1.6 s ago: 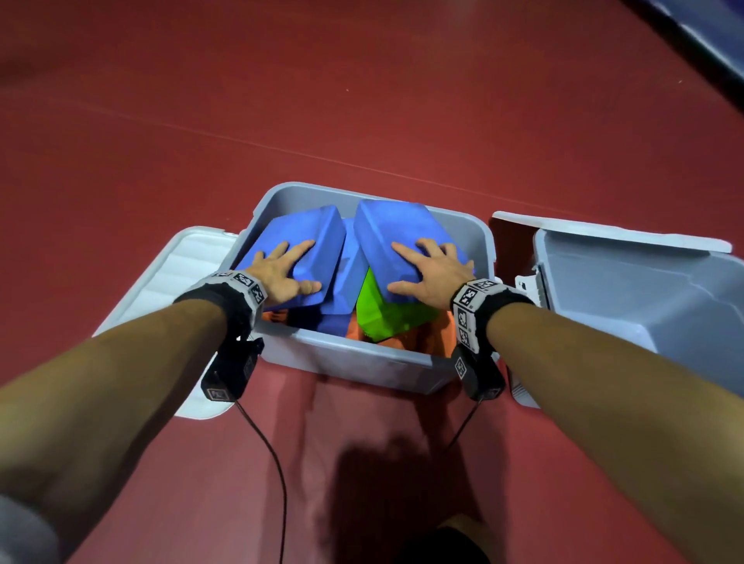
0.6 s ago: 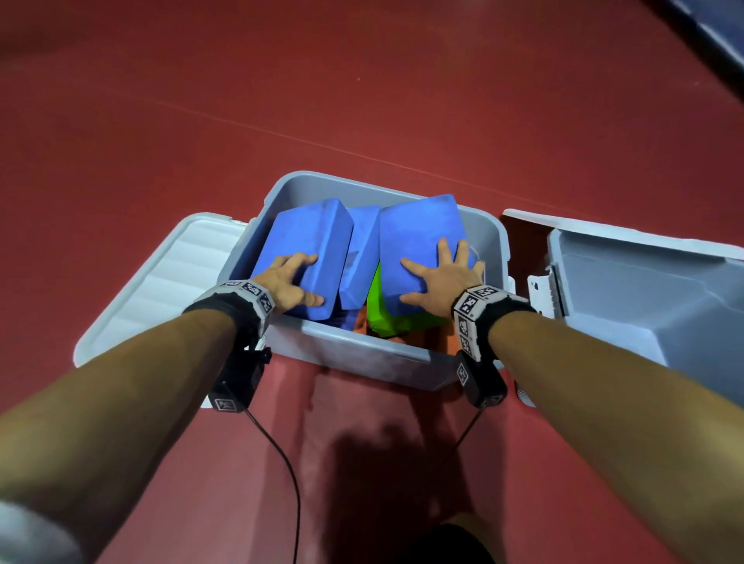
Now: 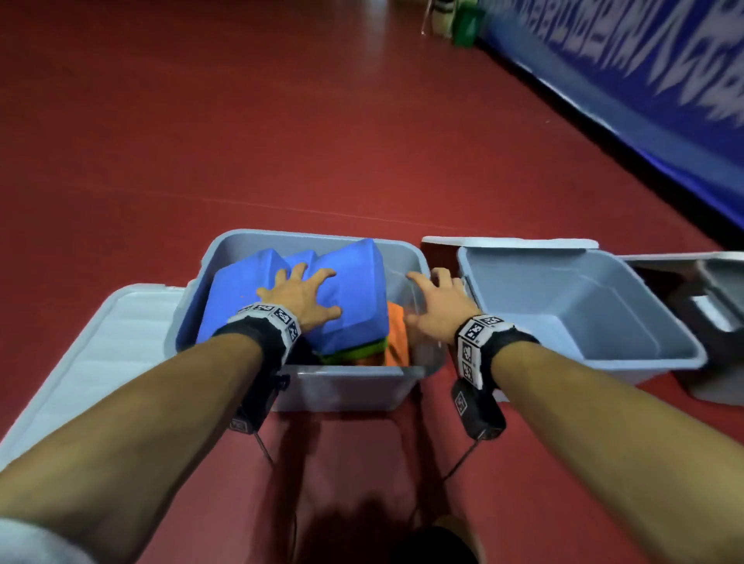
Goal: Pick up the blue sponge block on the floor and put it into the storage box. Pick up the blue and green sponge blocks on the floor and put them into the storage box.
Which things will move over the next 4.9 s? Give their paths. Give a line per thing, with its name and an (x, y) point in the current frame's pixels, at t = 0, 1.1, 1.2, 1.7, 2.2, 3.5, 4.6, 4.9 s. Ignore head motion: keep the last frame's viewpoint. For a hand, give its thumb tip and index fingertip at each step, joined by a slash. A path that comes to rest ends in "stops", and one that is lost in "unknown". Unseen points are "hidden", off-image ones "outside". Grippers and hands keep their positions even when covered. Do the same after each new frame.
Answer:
left hand: (339, 310)/(333, 272) outside unknown

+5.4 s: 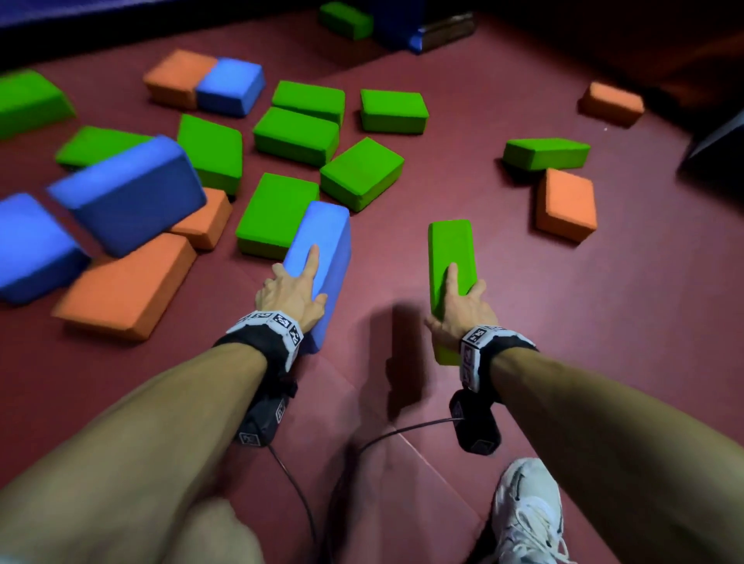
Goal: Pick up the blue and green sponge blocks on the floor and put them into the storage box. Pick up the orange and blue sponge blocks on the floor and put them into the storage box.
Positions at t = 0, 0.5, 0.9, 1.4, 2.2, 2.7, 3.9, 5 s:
blue sponge block: (319, 267) outside hidden hidden hidden hidden hidden hidden
green sponge block: (453, 285) (111, 169) outside hidden hidden hidden hidden hidden
left hand: (324, 292)/(313, 244) (13, 268)/outside outside unknown
right hand: (425, 317)/(454, 263) (163, 254)/(139, 146) outside unknown

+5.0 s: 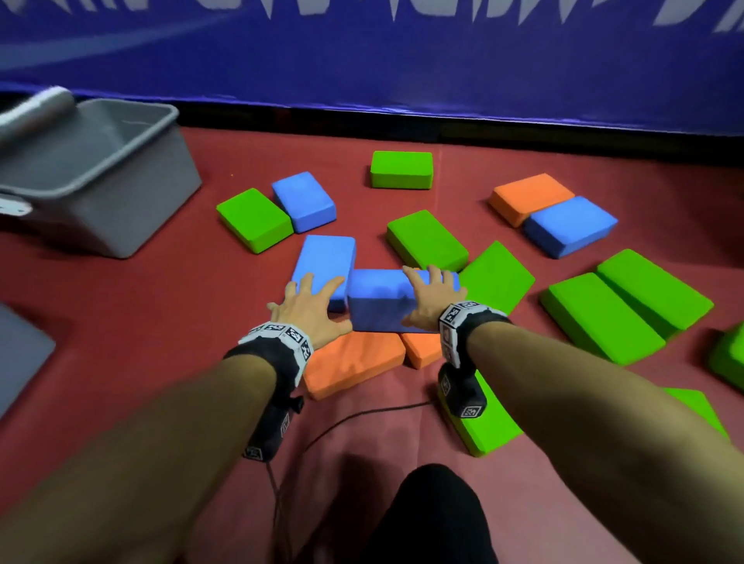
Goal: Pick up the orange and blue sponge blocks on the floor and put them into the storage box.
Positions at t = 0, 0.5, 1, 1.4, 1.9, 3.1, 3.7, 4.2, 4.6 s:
orange sponge block: (352, 362) (352, 362) (356, 357) (361, 357) (359, 360) (330, 327) (298, 337) outside outside
blue sponge block: (398, 299) (405, 297) (405, 296) (404, 294) (403, 298) (446, 304) (412, 309) (89, 275) outside
left hand: (350, 321)/(339, 277) (321, 346)/(311, 306) (344, 360)/(330, 318) (349, 362)/(322, 339) (350, 363)/(321, 336) (331, 364)/(330, 314) (305, 371)/(297, 322) (21, 383)/outside outside
right hand: (404, 322)/(405, 268) (362, 315)/(376, 269) (366, 313)/(379, 271) (366, 310)/(379, 270) (366, 315)/(379, 271) (408, 302)/(435, 265) (414, 318)/(417, 266) (105, 287)/(103, 220) outside

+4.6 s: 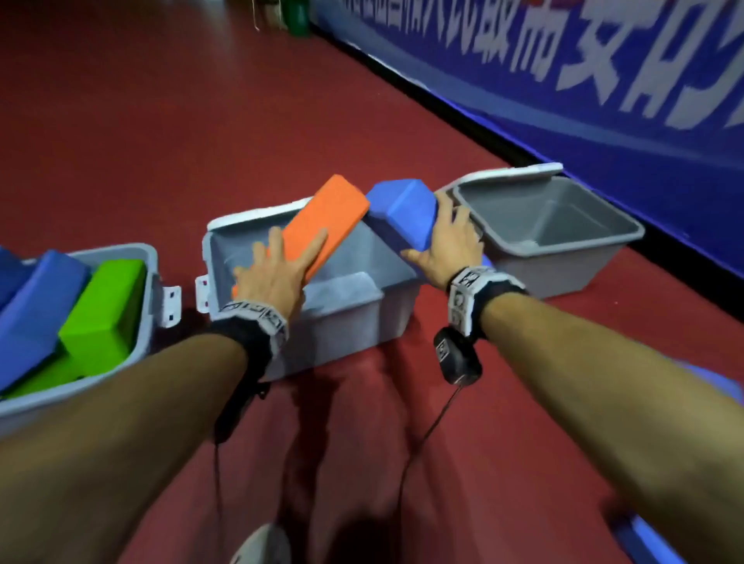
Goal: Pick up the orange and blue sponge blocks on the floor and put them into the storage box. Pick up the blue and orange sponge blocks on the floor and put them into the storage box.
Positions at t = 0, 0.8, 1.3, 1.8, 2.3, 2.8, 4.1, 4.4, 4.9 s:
orange sponge block: (314, 233) (269, 293) stops
blue sponge block: (413, 219) (363, 285) stops
blue sponge block: (698, 545) (698, 545) (698, 545) (698, 545) (698, 545) (707, 537) outside outside outside
left hand: (299, 296)/(320, 230) (358, 332)/(347, 282) (739, 561)/(735, 480) outside outside outside/(706, 553) outside outside outside
right hand: (402, 256)/(438, 199) (423, 323)/(446, 272) outside outside outside outside outside outside outside

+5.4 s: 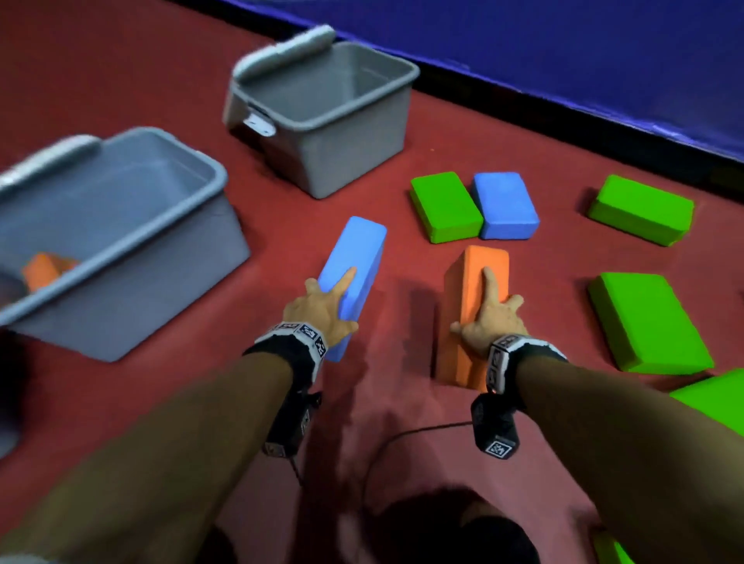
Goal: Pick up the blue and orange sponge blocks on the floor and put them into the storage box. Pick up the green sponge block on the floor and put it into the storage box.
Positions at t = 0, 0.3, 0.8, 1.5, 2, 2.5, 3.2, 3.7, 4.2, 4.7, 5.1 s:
blue sponge block: (350, 279) (171, 207) (26, 192) (86, 241) stops
orange sponge block: (472, 314) (266, 215) (72, 157) (133, 208) stops
green sponge block: (715, 398) (715, 398) (715, 398) (715, 398) (715, 398) (715, 398) (715, 398) (743, 424) outside (735, 423) (696, 415)
left hand: (355, 322)/(352, 267) (174, 265)/(146, 199) (23, 214)/outside (164, 204)/(143, 172) (486, 262)/(477, 209) (669, 401)/(678, 355) (652, 426)/(658, 396) (705, 471)/(712, 417) (705, 472)/(714, 414) (674, 418)/(722, 409) (655, 435)/(680, 386)
right hand: (452, 325)/(487, 269) (247, 233)/(256, 161) (27, 149)/(48, 82) (257, 198)/(274, 147) (571, 300)/(610, 245) (732, 500)/outside (677, 495)/outside (674, 511)/(733, 546) (707, 527)/outside outside outside

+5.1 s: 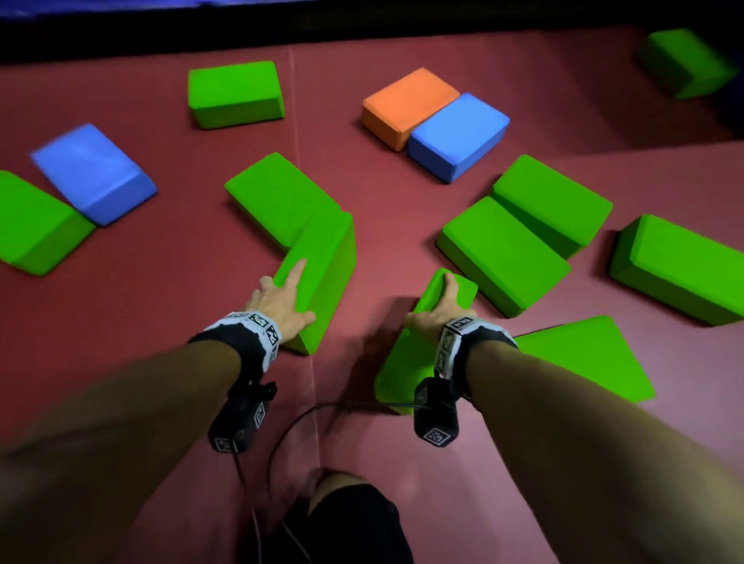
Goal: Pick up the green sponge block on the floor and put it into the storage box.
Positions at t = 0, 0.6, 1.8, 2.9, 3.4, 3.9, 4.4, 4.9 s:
green sponge block: (316, 277) outside hidden hidden hidden hidden hidden hidden
green sponge block: (421, 343) (30, 341) hidden hidden hidden hidden hidden hidden
left hand: (310, 315)/(301, 258) outside unknown
right hand: (402, 317)/(446, 275) (94, 266)/(137, 151) unknown

